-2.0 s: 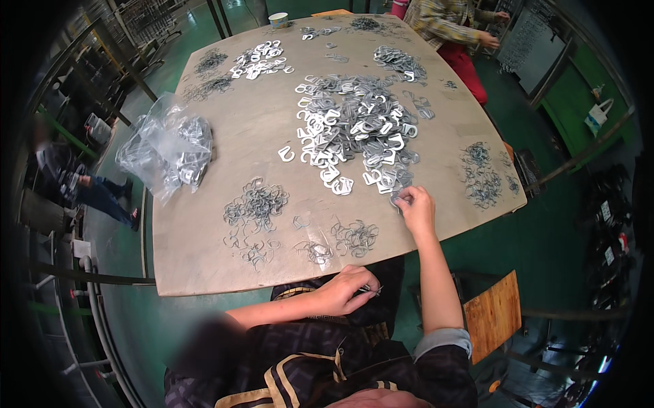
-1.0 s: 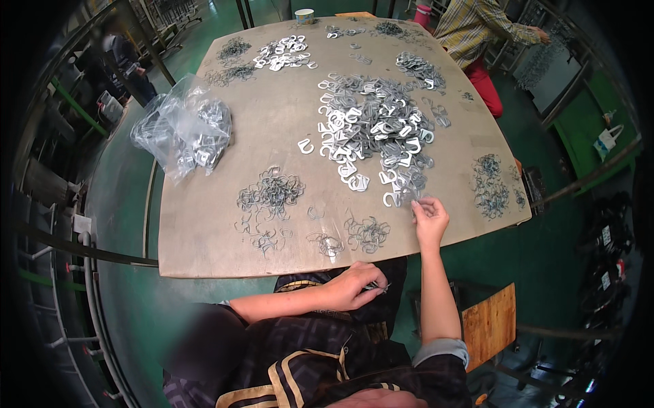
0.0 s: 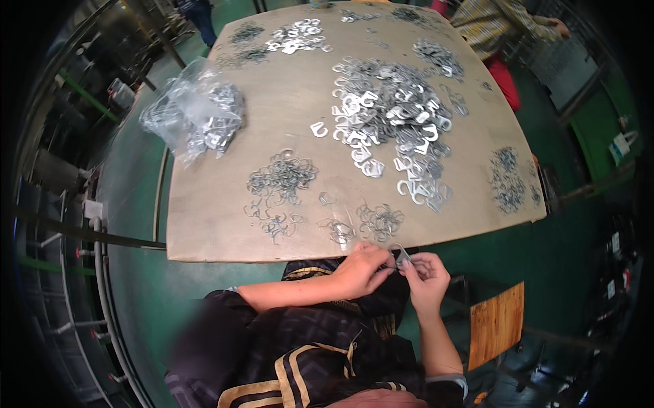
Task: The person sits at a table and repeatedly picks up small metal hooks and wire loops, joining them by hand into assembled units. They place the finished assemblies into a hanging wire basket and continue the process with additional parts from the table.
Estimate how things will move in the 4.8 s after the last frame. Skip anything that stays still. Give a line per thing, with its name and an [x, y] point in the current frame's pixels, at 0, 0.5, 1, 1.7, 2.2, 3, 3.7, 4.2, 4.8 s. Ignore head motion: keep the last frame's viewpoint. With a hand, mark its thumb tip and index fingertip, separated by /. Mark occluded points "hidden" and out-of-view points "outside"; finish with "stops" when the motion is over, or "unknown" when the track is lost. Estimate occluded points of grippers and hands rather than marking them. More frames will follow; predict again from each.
flat metal hook: [434, 202] [434, 202] [434, 202] [434, 202] [419, 227] [400, 262] [402, 261] hidden hidden
tangled clump of wire loops: [286, 173] [286, 173] [286, 173] [286, 173] [286, 173] [286, 173] [336, 186] [284, 176] [284, 176]
left hand: [386, 272]/[389, 266] [324, 209]/[321, 206] [385, 265]/[387, 261] [389, 268]/[389, 265] [389, 270]/[389, 265] [347, 223]/[337, 201] [325, 189]/[335, 182] [334, 187]/[338, 184] [340, 178]/[341, 175]
right hand: [404, 262]/[410, 258] [401, 267]/[405, 263] [394, 267]/[403, 257] [431, 236]/[436, 228] [415, 229]/[417, 219] [404, 270]/[408, 255] [406, 268]/[410, 251] [402, 273]/[407, 254] [398, 265]/[407, 246]

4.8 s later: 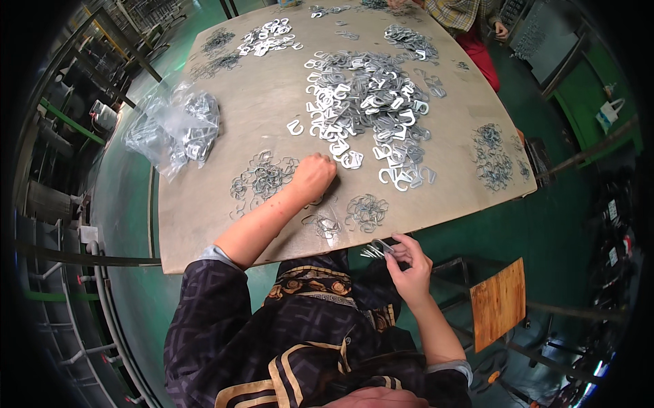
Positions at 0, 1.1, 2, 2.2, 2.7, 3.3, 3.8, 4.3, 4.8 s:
flat metal hook: [402, 182] [402, 182] [403, 213] [387, 238] [384, 248] hidden hidden hidden hidden
left hand: [322, 174]/[323, 171] [380, 257]/[376, 254] [381, 255]/[379, 251] [381, 255]/[376, 251] [363, 243]/[360, 241] [361, 224]/[363, 220] [379, 250]/[379, 246] [379, 266]/[377, 260] [381, 267]/[380, 261]
right hand: [388, 255]/[394, 235] [410, 228]/[419, 212] [405, 220]/[412, 213] [393, 241]/[399, 234] [391, 254]/[394, 249] [388, 253]/[395, 241] [383, 256]/[393, 239] [401, 192]/[408, 182] [409, 196]/[413, 187]

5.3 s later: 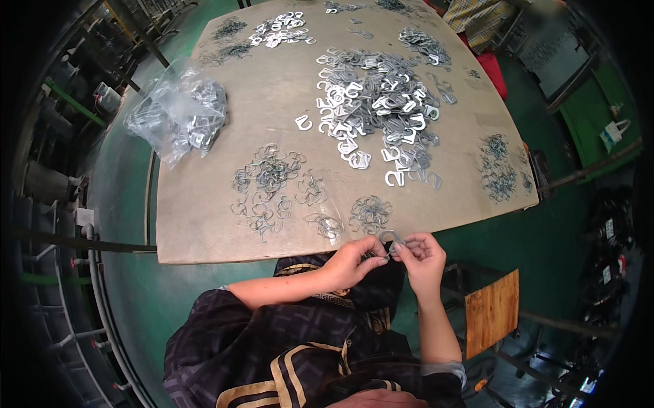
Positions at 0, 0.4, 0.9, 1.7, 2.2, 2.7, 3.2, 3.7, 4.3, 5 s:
left hand: [383, 262]/[380, 255] [381, 264]/[378, 256] [330, 202]/[328, 180] [337, 198]/[337, 193] [330, 200]/[332, 189] [349, 196]/[353, 181] [295, 197]/[301, 187] [298, 190]/[304, 178] [333, 186]/[337, 179] [351, 204]/[350, 197]
right hand: [398, 244]/[404, 240] [393, 252]/[399, 249] [400, 254]/[406, 252] [395, 257]/[399, 254] stops

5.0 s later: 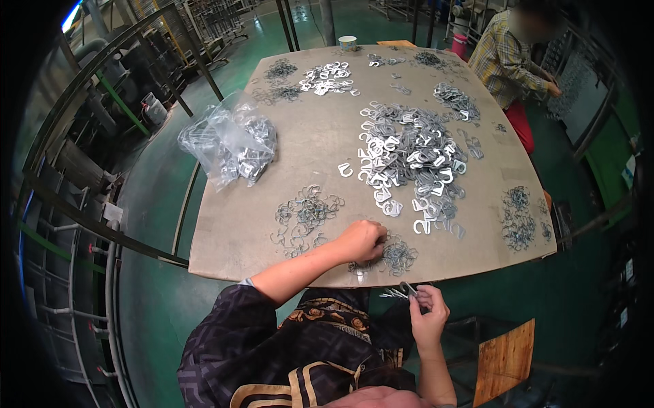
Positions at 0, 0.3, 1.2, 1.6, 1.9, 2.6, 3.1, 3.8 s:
flat metal hook: [457, 231] [457, 231] [457, 231] [462, 237] [416, 277] [414, 289] hidden hidden
tangled clump of wire loops: [311, 210] [311, 210] [311, 210] [311, 210] [311, 210] [311, 207] [308, 227] [298, 210]
left hand: [379, 246]/[379, 241] [398, 280]/[395, 277] [402, 302]/[398, 296] [399, 308]/[399, 303] [401, 304]/[401, 298] [335, 220]/[327, 203] [306, 207]/[313, 202] [370, 232]/[369, 232]
right hand: [412, 298]/[419, 289] [412, 298]/[422, 287] [447, 266]/[455, 257] [459, 242]/[467, 238] [421, 281]/[425, 275] [420, 293]/[425, 291] [420, 296]/[425, 293] [415, 294]/[422, 284]

